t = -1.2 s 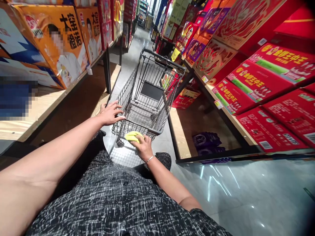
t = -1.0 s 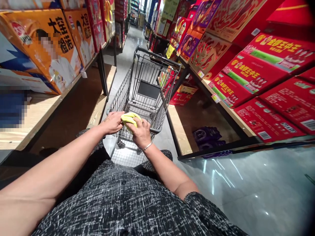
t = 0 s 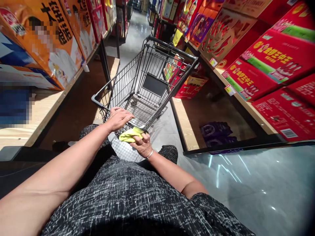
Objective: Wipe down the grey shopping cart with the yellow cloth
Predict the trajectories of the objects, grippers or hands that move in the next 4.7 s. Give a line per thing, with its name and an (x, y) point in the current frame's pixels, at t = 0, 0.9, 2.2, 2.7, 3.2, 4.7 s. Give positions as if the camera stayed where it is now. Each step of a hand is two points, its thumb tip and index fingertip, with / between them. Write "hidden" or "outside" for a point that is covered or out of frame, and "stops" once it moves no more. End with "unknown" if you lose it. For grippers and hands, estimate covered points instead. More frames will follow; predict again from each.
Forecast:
grey shopping cart: (143, 95) (140, 94) (150, 96) (157, 98) (159, 97) (160, 97)
yellow cloth: (131, 135) (136, 120) (128, 113) (124, 130) (137, 115) (137, 104)
left hand: (131, 116)/(135, 118) (128, 128)/(133, 127) (115, 108)/(118, 112) (114, 104)/(117, 110) (122, 117)/(124, 109) (121, 115)/(124, 102)
right hand: (133, 144)/(130, 145) (139, 127)/(133, 124) (132, 123)/(124, 116) (126, 136)/(122, 135) (138, 123)/(131, 120) (137, 114)/(137, 104)

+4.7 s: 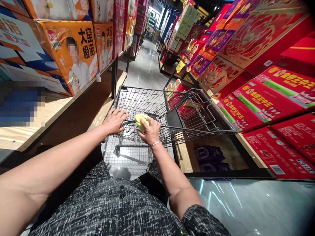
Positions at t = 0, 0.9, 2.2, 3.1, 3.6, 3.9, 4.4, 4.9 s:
grey shopping cart: (163, 117) (162, 116) (157, 114) (155, 113) (155, 114) (156, 112) stops
yellow cloth: (142, 120) (165, 123) (148, 127) (175, 118) (137, 105) (167, 119) (150, 123) (156, 130)
left hand: (124, 128)/(129, 115) (127, 125)/(133, 111) (134, 118)/(140, 109) (123, 112)/(130, 104) (125, 113)/(129, 104) (124, 111)/(128, 103) (138, 118)/(145, 110) (136, 116)/(144, 109)
right hand: (139, 130)/(141, 119) (164, 130)/(161, 127) (148, 133)/(145, 129) (175, 126)/(172, 118) (139, 114)/(134, 107) (168, 126)/(162, 121) (152, 131)/(147, 126) (157, 136)/(153, 133)

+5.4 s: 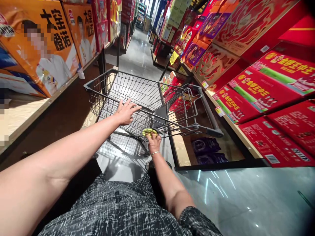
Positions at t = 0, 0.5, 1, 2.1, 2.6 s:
grey shopping cart: (147, 108) (145, 108) (143, 109) (135, 108) (129, 106)
yellow cloth: (150, 132) (164, 134) (146, 134) (171, 133) (170, 100)
left hand: (133, 118)/(141, 107) (130, 114)/(135, 106) (136, 119)/(145, 109) (142, 129)/(149, 120) (136, 124)/(139, 126)
right hand: (151, 139)/(147, 134) (166, 140)/(160, 136) (147, 141)/(143, 136) (177, 146)/(167, 133) (174, 104)/(171, 98)

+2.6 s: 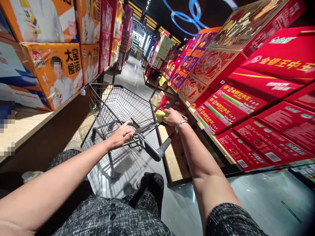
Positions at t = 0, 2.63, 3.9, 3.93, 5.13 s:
grey shopping cart: (127, 119) (125, 111) (127, 110) (127, 111) (134, 117)
yellow cloth: (160, 115) (143, 123) (157, 117) (156, 117) (150, 126)
left hand: (133, 134)/(134, 137) (108, 96)/(109, 101) (114, 109)/(109, 105) (113, 108)/(108, 104) (124, 123)/(118, 126)
right hand: (164, 118)/(161, 114) (135, 135)/(142, 120) (160, 123)/(157, 118) (159, 123)/(157, 119) (152, 135)/(150, 124)

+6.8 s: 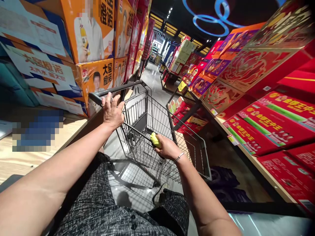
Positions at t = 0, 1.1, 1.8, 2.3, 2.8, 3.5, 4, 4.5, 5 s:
grey shopping cart: (155, 138) (157, 137) (155, 133) (156, 132) (156, 131) (159, 132) (159, 135) stops
yellow cloth: (155, 140) (139, 122) (153, 115) (162, 110) (165, 109) (158, 138) (152, 144) (144, 151) (171, 119)
left hand: (123, 114)/(127, 104) (131, 108)/(129, 96) (131, 105)/(131, 94) (132, 105)/(132, 94) (135, 106)/(135, 91) (146, 117)/(145, 115) (145, 117)/(146, 116) (144, 116)/(144, 115) (145, 114)/(143, 115)
right hand: (156, 148)/(156, 141) (143, 129)/(136, 125) unknown

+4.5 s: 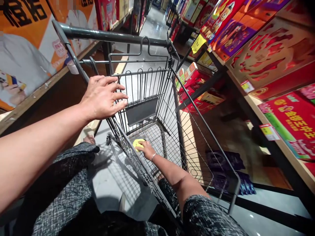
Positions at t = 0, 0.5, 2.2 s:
yellow cloth: (138, 144) (176, 100) (144, 150)
left hand: (126, 102)/(130, 98) (127, 99)/(128, 98) (128, 89)/(124, 93)
right hand: (141, 150)/(135, 148) (176, 108)/(172, 103) (152, 156)/(147, 147)

